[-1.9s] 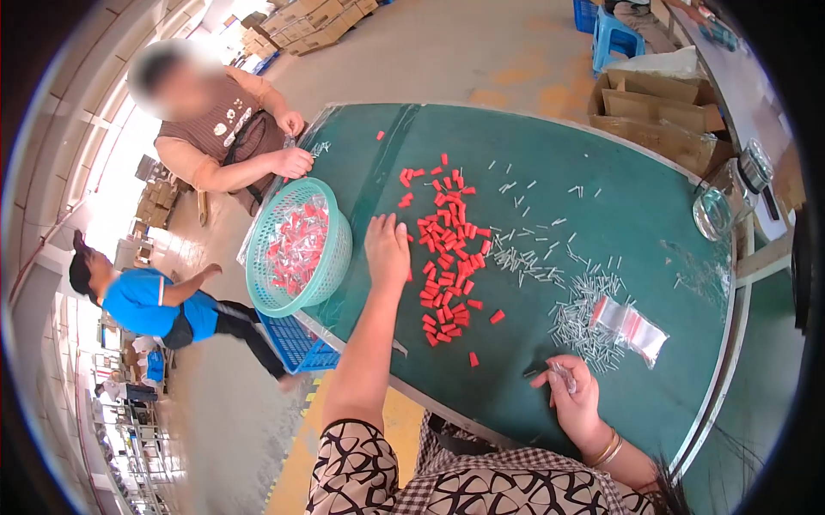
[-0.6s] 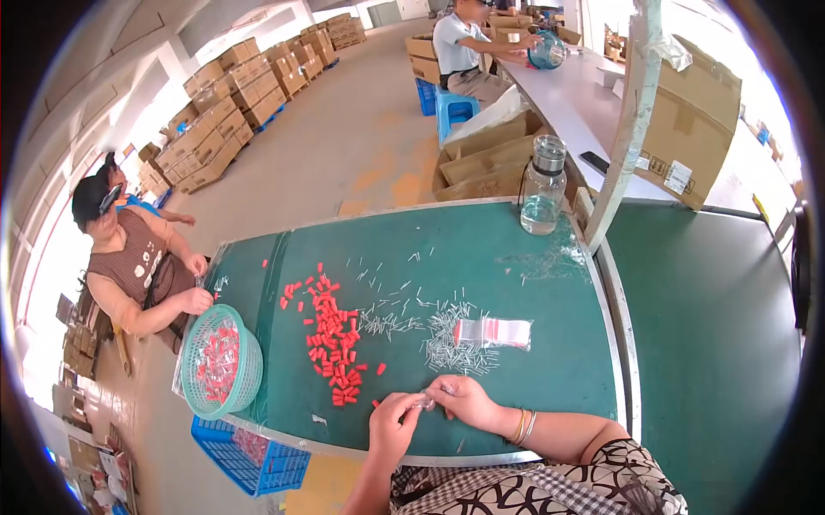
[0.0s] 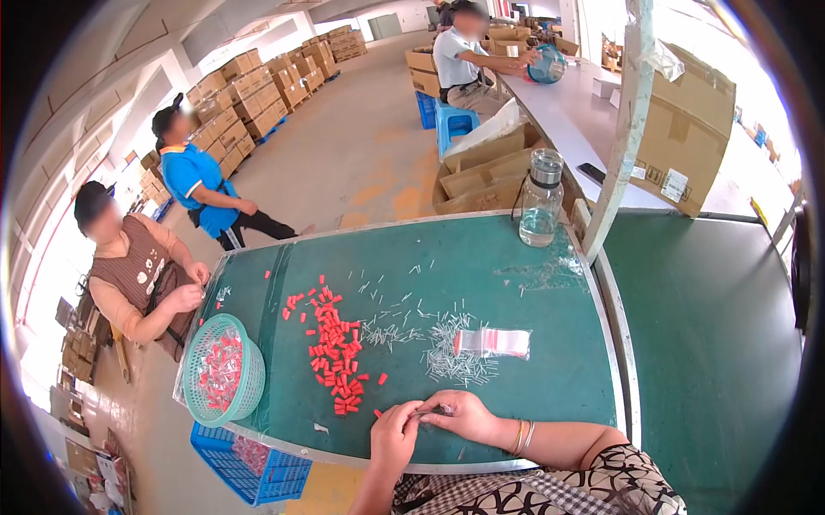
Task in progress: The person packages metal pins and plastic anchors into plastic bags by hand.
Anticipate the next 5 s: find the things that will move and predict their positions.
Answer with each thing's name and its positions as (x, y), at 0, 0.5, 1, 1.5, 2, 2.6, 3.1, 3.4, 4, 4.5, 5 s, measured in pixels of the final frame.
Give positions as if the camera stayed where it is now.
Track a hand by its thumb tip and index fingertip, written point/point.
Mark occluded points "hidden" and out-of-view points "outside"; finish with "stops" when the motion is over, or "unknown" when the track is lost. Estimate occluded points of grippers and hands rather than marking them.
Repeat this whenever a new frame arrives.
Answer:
left hand: (415, 416)/(417, 402) (423, 411)/(412, 392) (412, 415)/(415, 401) (401, 414)/(402, 411) (421, 415)/(420, 412) (411, 412)/(409, 408) (423, 415)/(419, 412) (419, 416)/(416, 415) (420, 415)/(418, 413) (421, 413)/(418, 409) (415, 414)/(403, 403)
right hand: (426, 417)/(421, 411) (426, 419)/(425, 414) (424, 415)/(427, 413) (426, 411)/(422, 411) (428, 405)/(437, 411) (429, 406)/(431, 409) (431, 414)/(431, 412) (429, 421)/(427, 416) (431, 416)/(434, 413) (430, 416)/(438, 413) (427, 426)/(421, 407)

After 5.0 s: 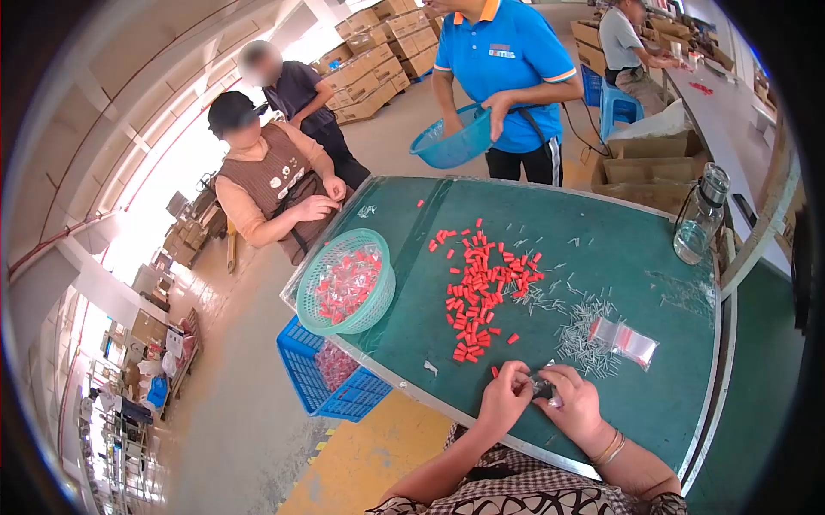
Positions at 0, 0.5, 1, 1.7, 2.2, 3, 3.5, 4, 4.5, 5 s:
bundle of small clear plastic bags: (554, 398) (547, 411) (562, 393) (570, 402) (569, 403) (567, 403) (568, 400) (570, 400) (572, 397) (580, 393)
small clear zip bag: (536, 385) (535, 402) (547, 390) (552, 398) (553, 398) (552, 399) (553, 394) (554, 394) (559, 393) (563, 388)
small bunch of metal pins: hidden hidden hidden hidden hidden hidden (523, 322) (536, 352) (550, 388) (541, 380)
left hand: (530, 385)/(525, 370) (529, 397)/(529, 365) (528, 395)/(537, 389) (525, 313)/(519, 313) (525, 308)/(524, 304) (535, 299)/(533, 299) (522, 325)/(521, 321) (534, 301)/(532, 300) (547, 392)/(552, 384) (531, 386)/(535, 376)

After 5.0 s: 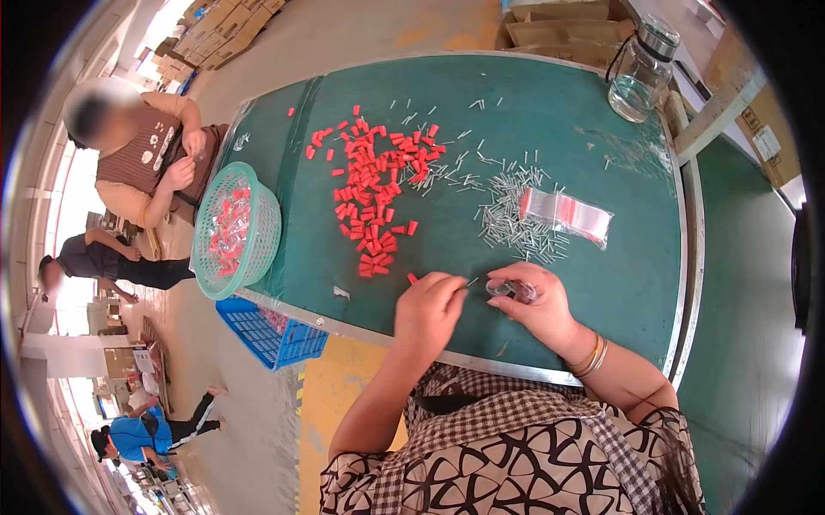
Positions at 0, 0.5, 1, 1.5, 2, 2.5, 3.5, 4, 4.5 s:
bundle of small clear plastic bags: (525, 292) (537, 274) (529, 288) stops
small clear zip bag: (501, 288) (509, 278) (503, 286) (499, 289) (498, 286) (504, 289) (501, 288) (485, 293) (468, 297)
red plastic anchor: (412, 278) (412, 278) (425, 271) (439, 263) (455, 254) (498, 290) hidden hidden hidden
red plastic anchor: (412, 228) (412, 228) (412, 228) (437, 238) (466, 250) (505, 289) hidden hidden hidden
left hand: (460, 292)/(460, 280) (468, 277)/(464, 268) (419, 286)/(413, 278) (408, 232)/(409, 224) (461, 264)/(462, 249) (491, 289)/(495, 280) (495, 303)/(497, 285) (499, 310)/(499, 292) (461, 309)/(469, 299)
right hand: (491, 306)/(491, 279) (504, 292)/(501, 264) (495, 303)/(491, 277) (493, 304)/(489, 280) (492, 304)/(491, 277) (492, 305)/(491, 278) (492, 302)/(491, 276) (495, 303)/(490, 274) (493, 307)/(493, 268)

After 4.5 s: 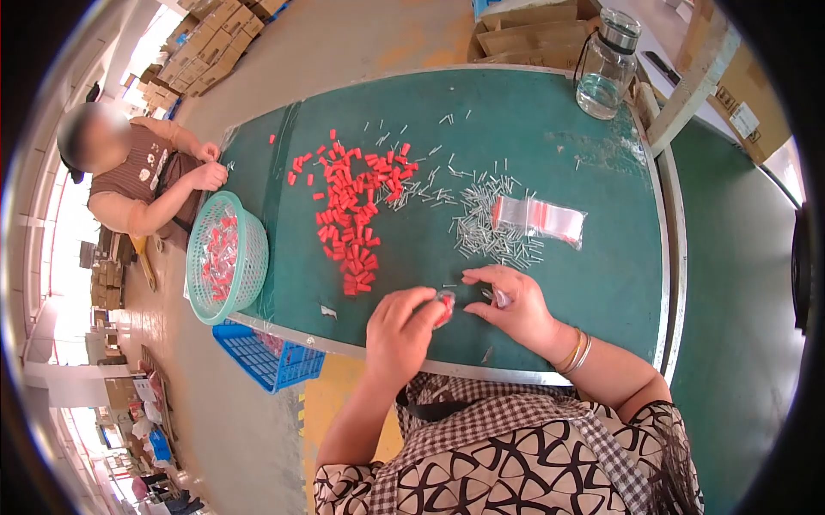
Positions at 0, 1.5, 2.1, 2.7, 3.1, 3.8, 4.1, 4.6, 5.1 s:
bundle of small clear plastic bags: (500, 297) (502, 300) (481, 293) (485, 290) (497, 282) (498, 298) (499, 295) stops
small clear zip bag: (443, 306) (461, 308) (349, 293) hidden hidden hidden hidden hidden hidden
small clear zip bag: hidden hidden hidden (466, 294) (443, 294) (461, 295) (468, 298) stops
left hand: (438, 318)/(444, 308) (447, 307)/(446, 304) (336, 287)/(342, 274) (453, 298)/(451, 297) (421, 294)/(424, 292) (453, 297)/(452, 296) (462, 308)/(449, 273) (451, 300)/(451, 299) (459, 298)/(461, 294)
right hand: (470, 315)/(467, 277) (472, 304)/(469, 304) (478, 312)/(453, 278) (479, 309)/(449, 279) (492, 276)/(485, 296) (469, 301)/(469, 291) (474, 297)/(471, 295) (473, 296)/(474, 295) (472, 295)/(473, 303)

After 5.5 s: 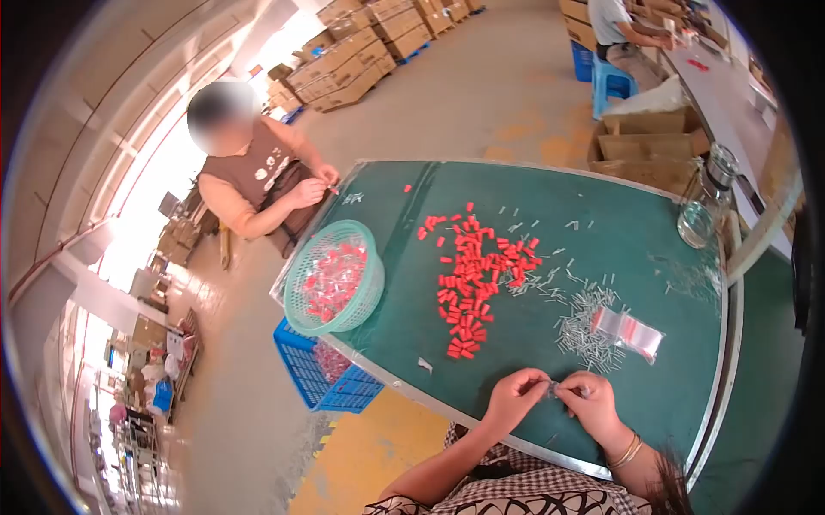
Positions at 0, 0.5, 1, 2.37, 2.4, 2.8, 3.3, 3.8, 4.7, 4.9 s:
bundle of small clear plastic bags: (583, 391) (584, 390) (586, 388) (570, 410) (570, 409) (581, 396) (569, 411) (562, 417) (570, 407) (570, 408)
small clear zip bag: (552, 389) (552, 393) (556, 389) (545, 381) (545, 381) (552, 385) (553, 379) (541, 408) (552, 407) (553, 408)
left hand: (545, 388)/(546, 379) (546, 390)/(546, 387) (550, 384)/(549, 383) (541, 394)/(542, 394) (541, 394)/(541, 395) (540, 393)/(539, 393) (543, 392)/(544, 389) (539, 405)/(535, 406) (540, 417)/(547, 409) (542, 420)/(550, 409)
right hand: (558, 393)/(558, 391) (555, 395)/(556, 396) (561, 387)/(558, 392) (556, 403)/(560, 401) (556, 403)/(560, 401) (563, 394)/(569, 391) (559, 398)/(562, 396) (545, 420)/(542, 393) stops

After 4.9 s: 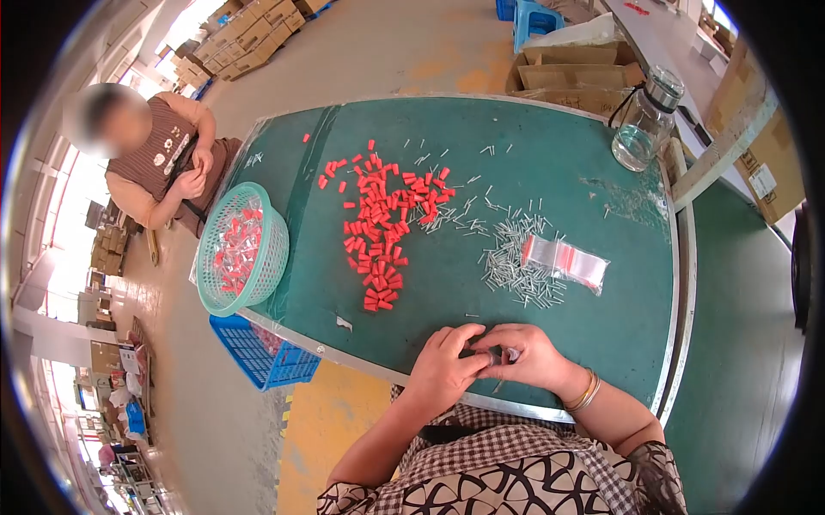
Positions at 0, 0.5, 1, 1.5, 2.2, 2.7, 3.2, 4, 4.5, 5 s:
bundle of small clear plastic bags: (511, 354) (520, 340) (512, 347) (512, 349) (511, 348) (512, 348) (513, 348) (512, 348) (517, 340) (542, 360)
small clear zip bag: (491, 355) (499, 347) (495, 350) (495, 351) (493, 349) (494, 349) (495, 349) (495, 349) (507, 370) (518, 359)
small bunch of metal pins: hidden hidden hidden hidden (467, 313) hidden hidden hidden (488, 323) (472, 325)
left hand: (481, 370)/(488, 358) (465, 334)/(468, 320) (470, 270)/(468, 271) (471, 255)/(469, 252) (458, 319)/(465, 306) (468, 260)/(468, 257) (458, 236)/(458, 235) (464, 235)/(460, 232) (477, 321)/(482, 316) (467, 329)/(469, 324)
right hand: (482, 377)/(478, 347) (489, 366)/(484, 346) (484, 368)/(481, 351) (486, 367)/(483, 351) (485, 366)/(484, 351) (486, 366)/(485, 351) (486, 364)/(484, 351) (486, 364)/(484, 350) (488, 354)/(489, 335) (524, 369)/(528, 346)

